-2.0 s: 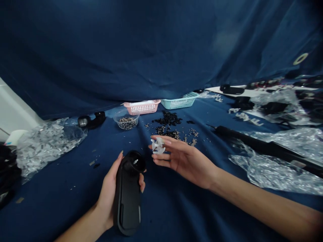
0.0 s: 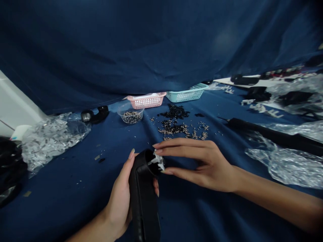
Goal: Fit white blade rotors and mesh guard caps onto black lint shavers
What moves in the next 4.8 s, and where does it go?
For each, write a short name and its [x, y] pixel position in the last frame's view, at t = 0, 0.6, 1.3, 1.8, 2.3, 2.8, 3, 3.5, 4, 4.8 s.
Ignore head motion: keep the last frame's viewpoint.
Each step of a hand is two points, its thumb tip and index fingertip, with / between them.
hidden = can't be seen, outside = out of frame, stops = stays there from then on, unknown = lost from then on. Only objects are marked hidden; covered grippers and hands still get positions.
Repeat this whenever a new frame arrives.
black lint shaver body: [144, 197] [149, 197] [145, 198] [141, 201] [169, 205] [171, 202] [172, 200] [169, 191] [169, 191] [141, 166]
white blade rotor: [158, 161] [161, 165] [165, 170] [153, 161] [167, 160] [164, 160] [164, 160] [164, 152] [164, 152] [139, 133]
round black mesh guard cap: hidden hidden hidden hidden hidden hidden hidden [104, 128] [186, 126] [174, 133]
left hand: [135, 152]/[156, 172] [137, 154]/[146, 155] [144, 157]/[161, 175] [139, 153]/[159, 171] [144, 149]/[152, 153] [24, 160]/[21, 163] [23, 167]/[22, 166] [96, 121]/[96, 114] [168, 133]/[156, 119] [131, 133]/[149, 143]
right hand: [167, 173]/[154, 155] [166, 181]/[154, 155] [170, 187]/[157, 163] [166, 189]/[154, 142] [167, 187]/[152, 146] [165, 180]/[162, 154] [164, 178]/[163, 153] [178, 176]/[157, 120] [180, 145]/[170, 115] [180, 135]/[165, 125]

